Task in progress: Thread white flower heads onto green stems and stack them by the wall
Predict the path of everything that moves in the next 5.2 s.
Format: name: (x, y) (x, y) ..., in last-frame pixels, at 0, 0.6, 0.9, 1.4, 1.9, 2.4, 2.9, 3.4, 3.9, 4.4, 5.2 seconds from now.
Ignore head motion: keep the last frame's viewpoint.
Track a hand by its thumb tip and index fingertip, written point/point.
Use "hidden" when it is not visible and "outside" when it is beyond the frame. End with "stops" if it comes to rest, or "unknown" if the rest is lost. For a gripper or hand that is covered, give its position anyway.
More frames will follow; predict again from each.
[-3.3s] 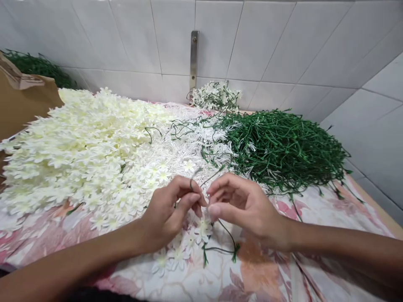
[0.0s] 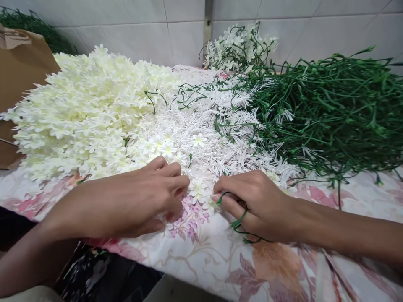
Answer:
green branched stem: (239, 210) (245, 210) (246, 209) (245, 207) (247, 207) (236, 211) (235, 215) (244, 211) (256, 202) (255, 201) (254, 196)
left hand: (171, 218)/(165, 219) (195, 186)/(195, 188) (195, 191)/(191, 194) (193, 206)/(197, 196) (189, 193)/(189, 203) (175, 203)/(184, 199) (191, 196)/(192, 206) (197, 190)/(210, 192) (196, 186)/(188, 182) (191, 184)/(186, 188) (192, 184)/(186, 186)
right hand: (222, 195)/(218, 202) (223, 192)/(227, 203) (223, 191)/(228, 204) (223, 189)/(222, 196) (224, 188)/(221, 196) (219, 200)/(219, 202) (216, 208)/(219, 204) (233, 210)/(233, 219) (227, 197)/(259, 202) (226, 197)/(258, 202) (226, 194)/(255, 200)

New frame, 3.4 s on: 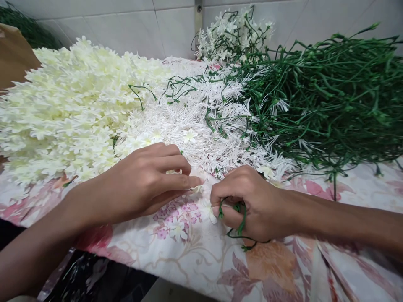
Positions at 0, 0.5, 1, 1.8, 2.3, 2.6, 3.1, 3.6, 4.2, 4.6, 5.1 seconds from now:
green branched stem: (237, 210) (247, 200) (246, 199) (245, 194) (247, 186) (246, 184) (234, 187) (237, 186) (246, 171) (242, 172) (241, 173)
left hand: (185, 190)/(200, 191) (184, 185)/(178, 181) (180, 183)/(176, 188) (180, 183)/(176, 186) (201, 193)/(199, 190) (197, 179)/(199, 184) (207, 174)/(210, 177) (201, 177)/(209, 167) (190, 193)/(196, 203) (192, 206)/(191, 219) (196, 208)/(194, 217)
right hand: (225, 209)/(225, 218) (217, 195)/(250, 201) (217, 195)/(249, 200) (217, 192)/(246, 198) (213, 184)/(243, 198) (215, 184)/(242, 198) (207, 187)/(215, 195) (213, 185)/(223, 188) (217, 162)/(233, 181) (212, 166)/(226, 183) (214, 166)/(226, 184)

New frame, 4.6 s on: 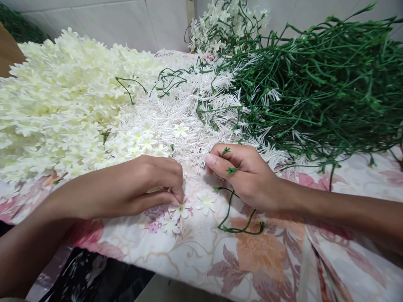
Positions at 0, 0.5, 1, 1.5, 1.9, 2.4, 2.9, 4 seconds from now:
green branched stem: (232, 164) (231, 165) (230, 167) (229, 169) (227, 172) (231, 173) (227, 183) (229, 193)
white flower head: (180, 208) (180, 211) (180, 211) (179, 211) (178, 213) (179, 209) (179, 175) (195, 172)
left hand: (180, 199)/(179, 212) (185, 201)/(184, 211) (188, 201)/(184, 209) (186, 199)/(182, 208) (182, 203)/(174, 213) (188, 201)/(183, 209) (183, 159)/(178, 172) (192, 167)/(190, 172)
right hand: (201, 158)/(216, 176) (203, 159)/(216, 177) (204, 161)/(221, 179) (206, 165)/(222, 180) (208, 169)/(225, 181) (202, 167)/(217, 180) (201, 167)/(227, 184) (197, 183)/(224, 194)

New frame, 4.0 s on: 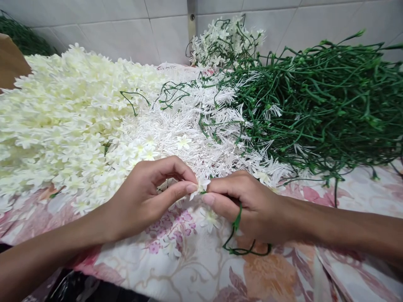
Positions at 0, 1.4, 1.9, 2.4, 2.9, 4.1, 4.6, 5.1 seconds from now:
green branched stem: (236, 211) (227, 202) (231, 204) (227, 204) (228, 205) (225, 209) stops
left hand: (197, 183)/(194, 188) (187, 181)/(187, 187) (180, 186)/(190, 191) (183, 185)/(193, 192) (185, 186)/(192, 193) (186, 189)/(192, 197) (188, 190)/(194, 198) (190, 190)/(194, 199)
right hand: (201, 199)/(230, 212) (202, 190)/(203, 198) (205, 189)/(203, 200) (205, 193)/(210, 205) (205, 192)/(210, 205) (206, 194)/(214, 206) (204, 195)/(214, 206) (205, 196)/(217, 205)

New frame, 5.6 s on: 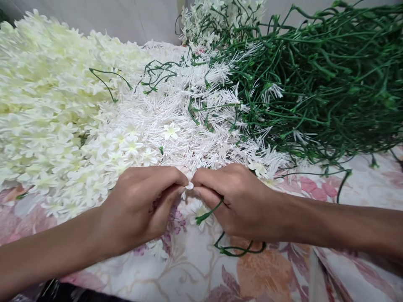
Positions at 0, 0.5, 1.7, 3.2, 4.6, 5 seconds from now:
green branched stem: (214, 207) (213, 208) (224, 190) hidden (226, 158) (224, 158)
white flower head: (188, 186) (188, 187) (188, 172) hidden (207, 146) (204, 148)
left hand: (179, 183)/(183, 193) (179, 184)/(185, 195) (181, 171)/(185, 176) (180, 186)/(182, 183) (199, 202)/(202, 212) (198, 200)/(199, 208)
right hand: (200, 192)/(207, 198) (202, 193)/(203, 200) (196, 177)/(205, 192) unknown

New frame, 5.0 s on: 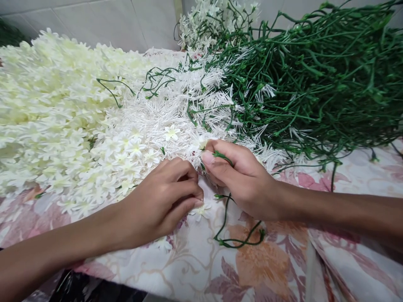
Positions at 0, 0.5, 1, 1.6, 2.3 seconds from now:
green branched stem: (220, 156) (222, 163) (206, 160) (200, 179) (200, 184)
white flower head: (201, 147) (191, 157) (186, 143) (175, 188) (175, 199)
white flower head: (200, 210) (197, 230) (169, 177) (173, 164) (182, 175)
left hand: (199, 196)/(200, 204) (196, 212)/(192, 223) (172, 164)/(166, 179) (166, 153)/(166, 166) (176, 163)/(176, 175)
right hand: (202, 157)/(220, 174) (195, 164)/(204, 187) (199, 164)/(206, 165) (184, 187)/(222, 206) (186, 194)/(220, 210)

